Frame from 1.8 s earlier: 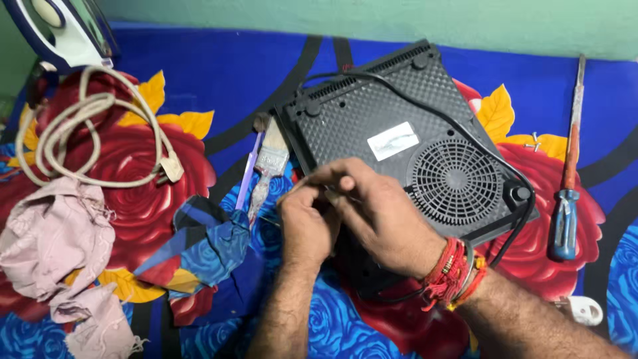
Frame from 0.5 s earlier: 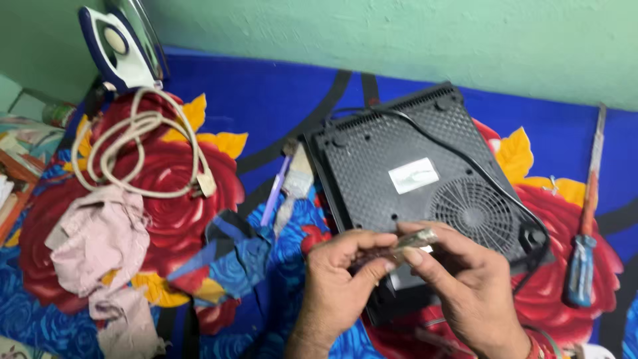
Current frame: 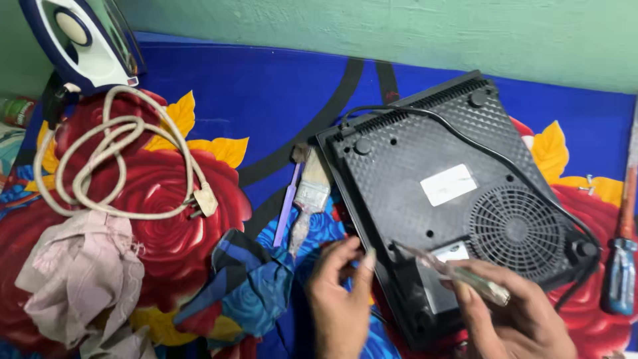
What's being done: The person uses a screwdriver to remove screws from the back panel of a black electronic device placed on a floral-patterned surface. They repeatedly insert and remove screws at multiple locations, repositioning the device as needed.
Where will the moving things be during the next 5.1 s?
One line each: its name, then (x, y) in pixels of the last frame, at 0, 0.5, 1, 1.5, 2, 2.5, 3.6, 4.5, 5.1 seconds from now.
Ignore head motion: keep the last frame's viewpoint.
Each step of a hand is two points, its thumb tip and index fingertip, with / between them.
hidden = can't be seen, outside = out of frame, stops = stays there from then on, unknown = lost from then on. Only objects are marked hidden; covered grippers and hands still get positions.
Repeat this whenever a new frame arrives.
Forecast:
small clear-handled screwdriver: (454, 273) (438, 287) (425, 286) (423, 272) (414, 264) (400, 240) (392, 239) (382, 230) (394, 229)
left hand: (372, 256)/(358, 241) (374, 267)/(359, 244) (380, 272)/(369, 247) (378, 269)/(370, 249) (374, 272)/(366, 249) (371, 263)/(371, 242) stops
right hand: (469, 286)/(482, 273) (438, 292)/(455, 271) (440, 308)/(431, 275) (422, 282)/(424, 255) (414, 276)/(424, 253) (402, 246)/(425, 243) (428, 257)/(417, 249) (408, 242)/(412, 242) (398, 228)/(419, 215)

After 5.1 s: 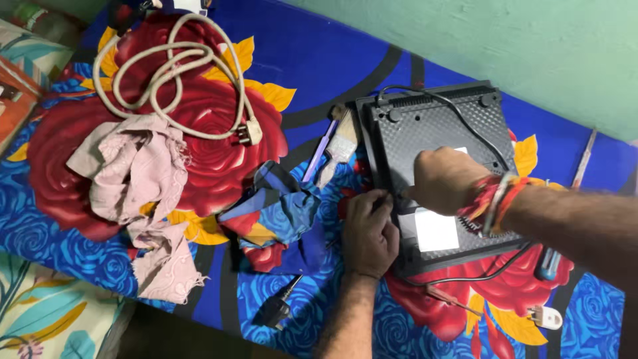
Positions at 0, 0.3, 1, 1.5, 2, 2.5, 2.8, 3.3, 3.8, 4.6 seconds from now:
left hand: (388, 220)/(392, 198) (386, 219)/(390, 199) (384, 220)/(391, 200) (383, 220)/(388, 202) (381, 218)/(388, 199) (386, 217)/(383, 198) (394, 217)/(384, 191) (401, 207)/(392, 206) stops
right hand: (412, 195)/(429, 188) (416, 195)/(418, 194) (408, 189)/(406, 172) (399, 197)/(410, 185) (411, 199)/(415, 177) (408, 195)/(414, 160) (402, 203)/(400, 174) (406, 202)/(416, 186) (407, 205)/(397, 185) (403, 211)/(396, 192)

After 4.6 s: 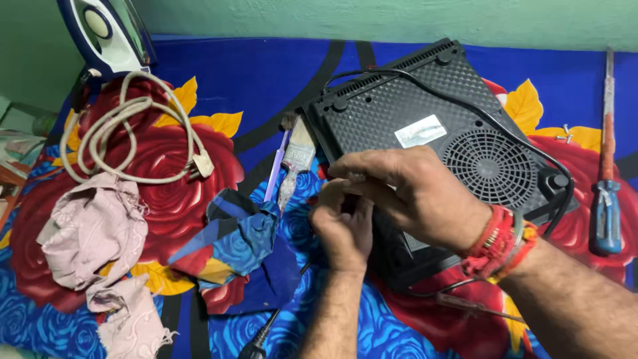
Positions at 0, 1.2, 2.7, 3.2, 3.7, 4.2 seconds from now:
small clear-handled screwdriver: (354, 182) (363, 174) (360, 167) (362, 177) (357, 177) (353, 187)
left hand: (374, 187)/(358, 185) (370, 188)/(360, 182) (357, 177)/(352, 174) (361, 181)/(355, 176) (355, 188)/(346, 181) (362, 187)/(352, 185)
right hand: (351, 189)/(335, 169) (366, 178)/(351, 150) (354, 180)/(349, 144) (361, 189)/(345, 170) (355, 189)/(357, 159) (354, 206)/(346, 163)

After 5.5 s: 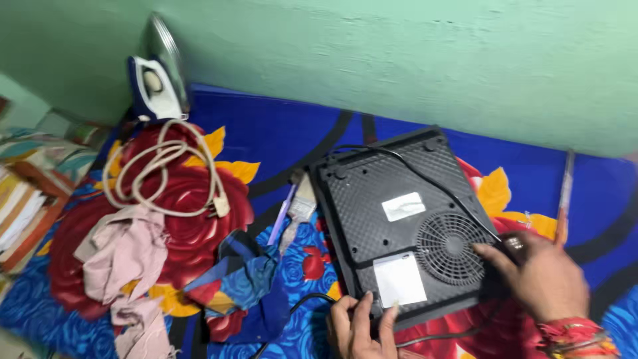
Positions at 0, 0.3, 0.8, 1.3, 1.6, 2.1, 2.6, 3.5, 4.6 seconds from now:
black induction cooktop: (409, 224) (402, 223) (399, 212) (401, 209) (402, 210) (406, 211) (405, 216) (406, 222) (415, 265)
small clear-handled screwdriver: (512, 245) (505, 259) (514, 213) (509, 223) (522, 248) (523, 267) stops
black power cord: (451, 195) (453, 204) (490, 181) (494, 198) (507, 239) (507, 239) (513, 246) (462, 121) (462, 121)
left hand: (396, 308)/(369, 294) (370, 292)/(357, 288) (346, 266)/(329, 262) (349, 263)/(325, 245) (342, 255)/(324, 240) (346, 256)/(329, 242) (346, 260)/(326, 244) (341, 268)/(321, 252) (355, 303)/(333, 295)
right hand: (484, 246)/(515, 242) (492, 259)/(505, 258) (512, 210)/(523, 213) (493, 212)/(512, 225) (517, 240)/(538, 230) (472, 347)/(507, 349) (498, 339)/(503, 318) (474, 296)/(479, 300) (465, 167)/(479, 156)

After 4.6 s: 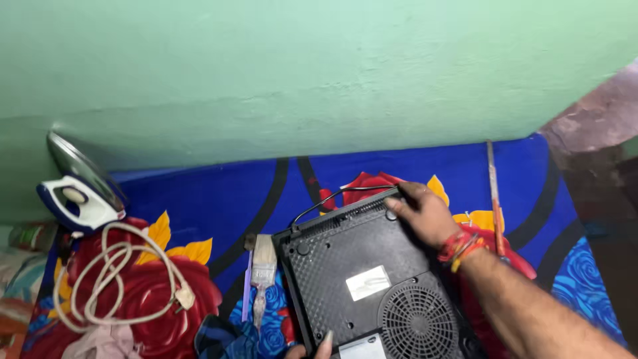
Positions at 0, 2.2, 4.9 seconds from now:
black induction cooktop: (377, 294) (358, 323) (378, 324)
right hand: (393, 196)/(404, 178) (355, 304)/(358, 281) (386, 243)/(389, 236)

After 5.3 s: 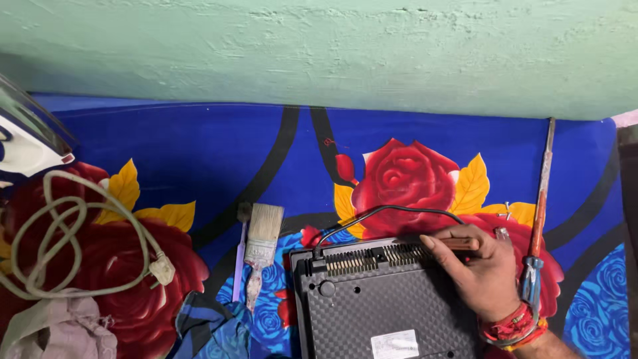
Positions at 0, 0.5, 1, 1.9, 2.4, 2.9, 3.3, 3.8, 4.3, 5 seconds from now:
black induction cooktop: (391, 321) (396, 317) (397, 317) (397, 316) (401, 336) (399, 341) (387, 296) (381, 279) (381, 255) (382, 246)
small clear-handled screwdriver: (503, 239) (503, 239) (503, 239) (514, 247) (494, 238) (478, 254) (476, 268) (487, 183) (462, 190) (453, 191)
right hand: (430, 243)/(434, 239) (428, 262)/(432, 249) (405, 270)/(411, 254) (501, 259)/(524, 263) (498, 235)/(509, 232) (478, 254)/(490, 251) (474, 283)/(482, 280) (543, 186)/(556, 176) (496, 185)/(509, 169) (480, 186)/(484, 168)

